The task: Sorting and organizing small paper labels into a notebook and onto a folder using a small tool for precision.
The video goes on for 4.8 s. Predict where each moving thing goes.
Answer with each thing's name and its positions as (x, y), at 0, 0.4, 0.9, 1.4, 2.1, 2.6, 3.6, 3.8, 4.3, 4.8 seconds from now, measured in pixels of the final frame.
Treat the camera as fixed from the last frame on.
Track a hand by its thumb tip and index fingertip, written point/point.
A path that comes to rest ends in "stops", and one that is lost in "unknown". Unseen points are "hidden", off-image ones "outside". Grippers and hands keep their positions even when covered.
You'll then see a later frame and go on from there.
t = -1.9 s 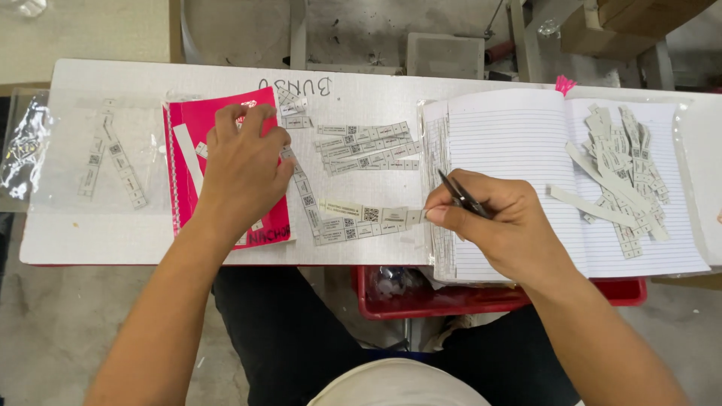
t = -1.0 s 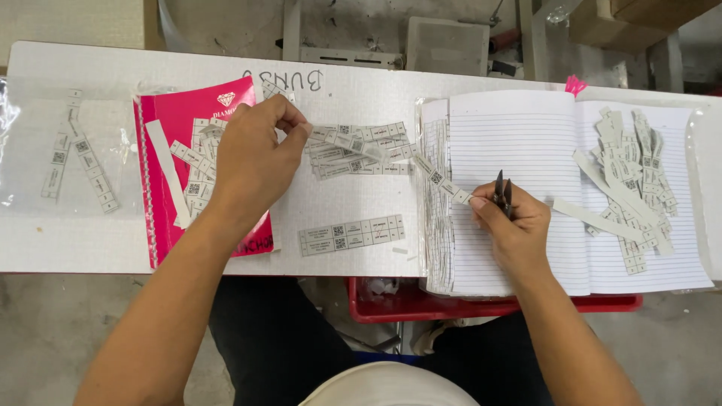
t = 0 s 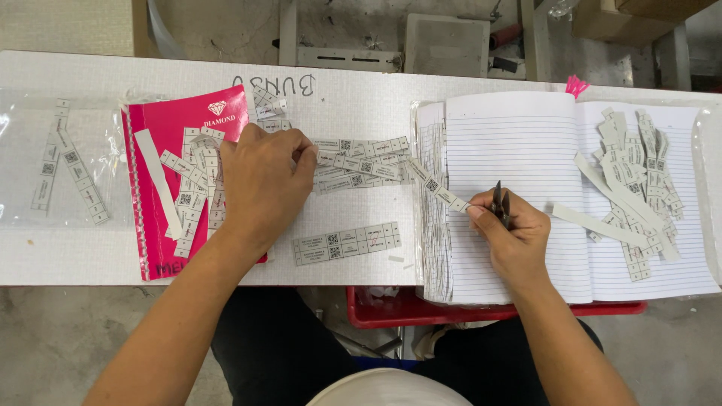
black thread snips: (501, 205) (510, 201) (428, 301) (407, 225) (383, 140) (386, 190) (466, 158) (475, 168) (484, 186) (480, 175)
paper label strip with yellowish tip: (435, 187) (441, 183) (355, 281) (274, 176) hidden hidden hidden (327, 220) (296, 196) (296, 194)
white QR code label strip: (359, 166) (363, 168) (363, 168) (363, 168) (363, 168) (347, 182) (400, 199) (382, 192) (371, 183) (370, 177)
left hand: (309, 153)/(308, 159) (302, 173)/(307, 155) (352, 239)/(389, 233) (309, 184)/(325, 158) (342, 227)/(351, 186) (347, 239)/(350, 209) (368, 227)/(374, 212) (364, 219)/(369, 229) (324, 189)/(337, 185) (322, 183)/(336, 182)
right hand: (471, 204)/(468, 210) (478, 202)/(475, 207) (413, 302)/(401, 304) unknown

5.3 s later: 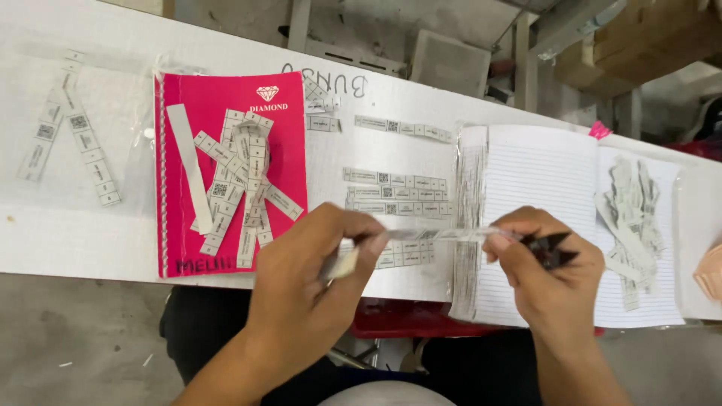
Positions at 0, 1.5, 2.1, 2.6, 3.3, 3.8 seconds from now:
black thread snips: (547, 249) (421, 177) (437, 213) (418, 236) (423, 260) (421, 263)
white QR code label strip: (426, 235) (385, 164) (391, 161) stops
left hand: (376, 236)/(378, 240) (374, 248)/(386, 216) (385, 262)/(400, 237) (376, 261)/(389, 235) (377, 268)/(387, 238) (363, 254)/(367, 220)
right hand: (496, 235)/(500, 232) (421, 181)/(416, 167) (432, 205)/(419, 196) (435, 236)/(400, 199) (442, 251)/(402, 217) (442, 253)/(408, 214)

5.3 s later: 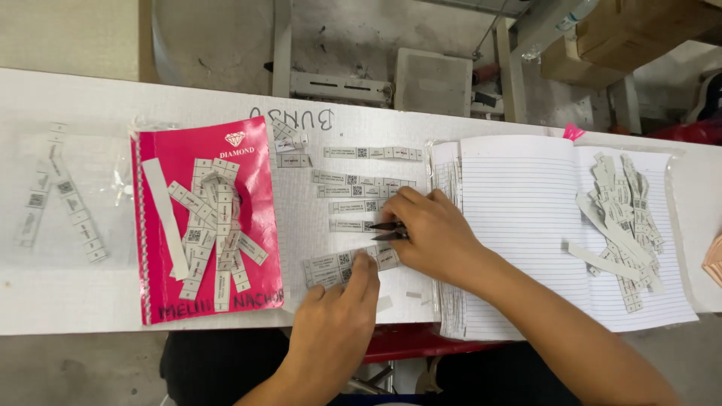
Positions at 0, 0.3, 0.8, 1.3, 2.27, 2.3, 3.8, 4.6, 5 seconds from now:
black thread snips: (390, 231) (422, 211) (369, 149) (426, 176) (365, 237) (365, 237) (379, 134) (427, 258) (419, 239)
paper label strip with yellowish tip: hidden hidden hidden (338, 186) (299, 215) (303, 219) (351, 282) hidden hidden
white QR code label strip: (360, 180) (360, 180) (354, 212) hidden hidden hidden (355, 204) stops
white QR code label strip: (361, 192) (361, 192) (345, 224) hidden hidden hidden (358, 218) stops
white QR code label strip: (361, 206) (361, 206) (341, 233) hidden hidden hidden (379, 236) stops
white QR code label strip: (359, 226) (381, 214) (379, 196) (377, 176) hidden hidden (361, 148) (381, 162) (381, 162)
white QR code label strip: hidden hidden hidden hidden hidden hidden hidden (336, 270) (356, 238)
left hand: (357, 296)/(366, 262) (352, 286)/(365, 251) (347, 265)/(365, 222) (361, 191)/(391, 175) (322, 207)/(355, 186) (324, 212)/(357, 190) (353, 313)/(374, 288) (319, 219)/(356, 196) (326, 207)/(353, 171)
right hand: (399, 240)/(386, 222) (405, 219)/(398, 210) (377, 159)/(373, 152) (399, 179)/(393, 175) (375, 248)/(364, 235) (375, 248)/(364, 235) (387, 143)/(380, 148) (385, 255)/(381, 242) (382, 247)/(373, 249)

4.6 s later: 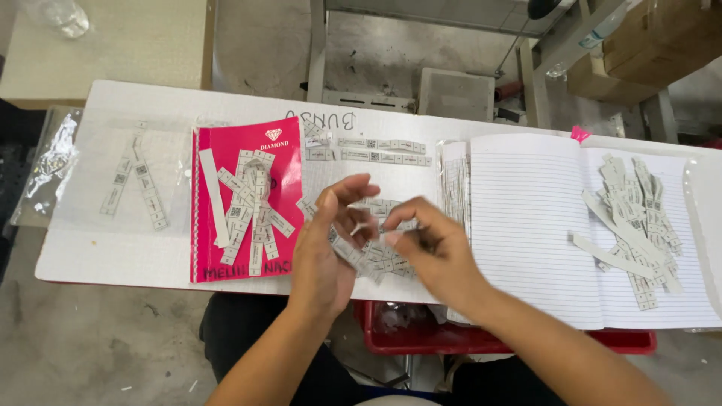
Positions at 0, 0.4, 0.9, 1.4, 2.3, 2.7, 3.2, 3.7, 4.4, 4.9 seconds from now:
black thread snips: (424, 239) (418, 223) (437, 198) (436, 182) (392, 176) (394, 183) (402, 178) (401, 175) (392, 180) (406, 170)
white QR code label strip: (342, 244) (362, 220) (372, 204) (372, 194) (366, 161) (368, 159) (373, 158) (374, 153) (367, 162) (375, 170)
left hand: (328, 197)/(362, 181) (335, 188)/(361, 162) (350, 209)/(354, 182) (339, 198)/(348, 176) (314, 166)/(316, 134) (338, 176)/(330, 139) (335, 173)/(331, 137) (333, 170)/(329, 134) (324, 179)/(325, 146) (327, 174)/(323, 143)
right hand: (387, 236)/(383, 223) (385, 230)/(376, 231) (416, 205)/(407, 213) (419, 190)/(408, 196) (402, 186)/(384, 151) (389, 190)/(384, 145) (403, 177)/(391, 149) (402, 178)/(390, 142) (399, 184)/(382, 157) (401, 170)/(387, 156)

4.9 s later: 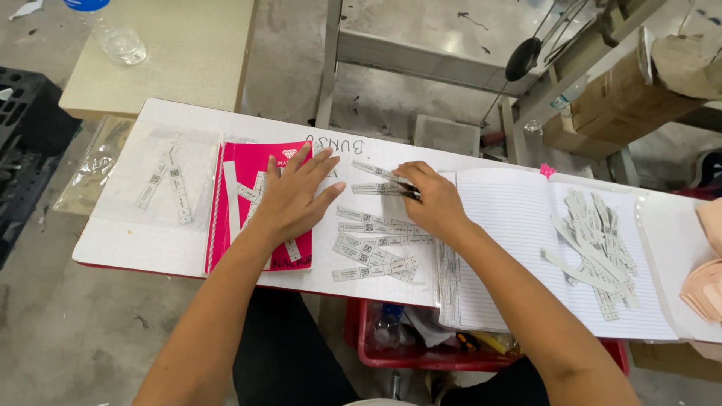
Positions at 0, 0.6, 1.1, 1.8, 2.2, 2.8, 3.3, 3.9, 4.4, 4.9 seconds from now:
black thread snips: (408, 191) (451, 217) (639, 309) (409, 273) (463, 294) (598, 288) (554, 263) (515, 321) (500, 322) (493, 330)
white QR code label strip: (578, 273) (578, 273) (578, 273) (578, 273) (578, 273) (578, 273) (539, 293) (480, 323) (495, 322) (465, 322)
left hand: (341, 187)/(338, 162) (247, 127)/(293, 114) (383, 272)/(381, 251) (382, 293)/(385, 267) (320, 291)/(322, 271) (433, 349)/(441, 336) (428, 315)/(433, 305) (490, 283)/(489, 295) (493, 325)/(483, 339) (447, 291)/(453, 291)
right hand: (404, 190)/(392, 177) (432, 209)/(423, 199) (603, 279)/(590, 271) (425, 274)/(396, 238) (467, 292)/(435, 255) (586, 281)/(588, 264) (561, 271)/(560, 255) (484, 315)/(476, 312) (512, 325)/(500, 341) (465, 337)/(458, 323)

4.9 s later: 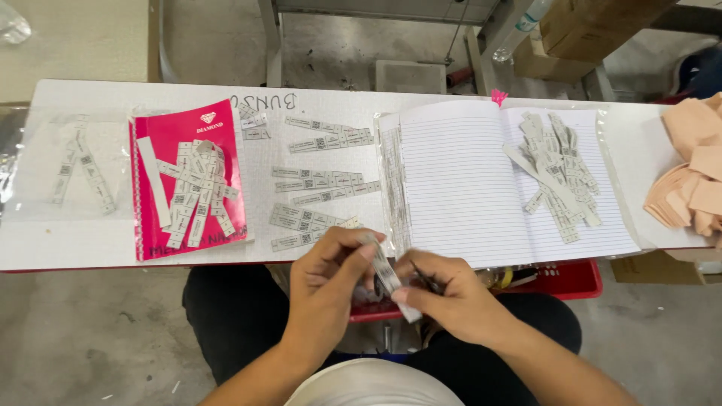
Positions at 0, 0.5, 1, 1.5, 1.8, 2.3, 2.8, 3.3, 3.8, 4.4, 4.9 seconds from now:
black thread snips: (426, 280) (448, 238) (437, 231) (428, 228) (398, 252) (351, 207) (359, 207) (355, 215) (581, 190) (576, 166) (468, 238)
white QR code label strip: (389, 277) (382, 246) (374, 243) (363, 242) (333, 263) (304, 214) (310, 225) (306, 225) stops
white QR code label strip: hidden hidden hidden hidden hidden hidden hidden hidden (539, 180) (527, 177) (437, 227)
left hand: (369, 249)/(376, 248) (337, 244)/(338, 241) (333, 244)/(332, 242) (324, 247)/(322, 246) (291, 272)/(291, 270) (263, 211)/(259, 209) (299, 258)/(310, 240) (293, 259)/(305, 237) (362, 304)/(365, 291) (391, 281)/(398, 267) (442, 231)/(441, 243)
right hand: (398, 292)/(392, 278) (417, 248)/(422, 262) (408, 240)/(411, 252) (401, 240)/(401, 247) (377, 258)/(380, 266) (348, 214)/(350, 212) (353, 218)/(347, 206) (365, 223)/(338, 193) (559, 181)/(557, 184) (535, 161)/(538, 164) (456, 253)/(449, 243)

